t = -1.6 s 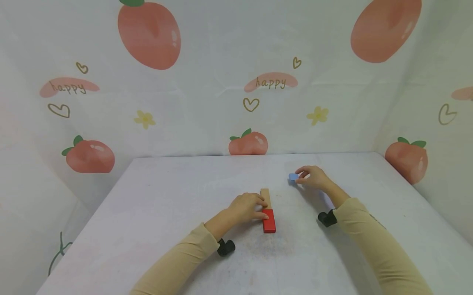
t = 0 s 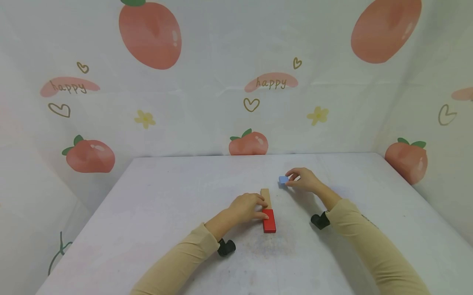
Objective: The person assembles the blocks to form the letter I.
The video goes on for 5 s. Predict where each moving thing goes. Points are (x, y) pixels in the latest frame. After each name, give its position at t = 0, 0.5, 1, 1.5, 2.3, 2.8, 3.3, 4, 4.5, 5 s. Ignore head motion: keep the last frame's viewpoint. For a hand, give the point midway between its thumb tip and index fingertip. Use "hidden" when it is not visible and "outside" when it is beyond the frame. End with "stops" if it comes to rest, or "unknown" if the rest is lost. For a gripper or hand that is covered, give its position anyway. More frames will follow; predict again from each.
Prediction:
small blue block: (283, 180) (279, 181) (276, 181) (273, 182) (271, 181) (269, 181) (267, 181) (266, 181) stops
right hand: (285, 181) (281, 182) (278, 183) (275, 183) (272, 183) (271, 182) (269, 182) (266, 183) stops

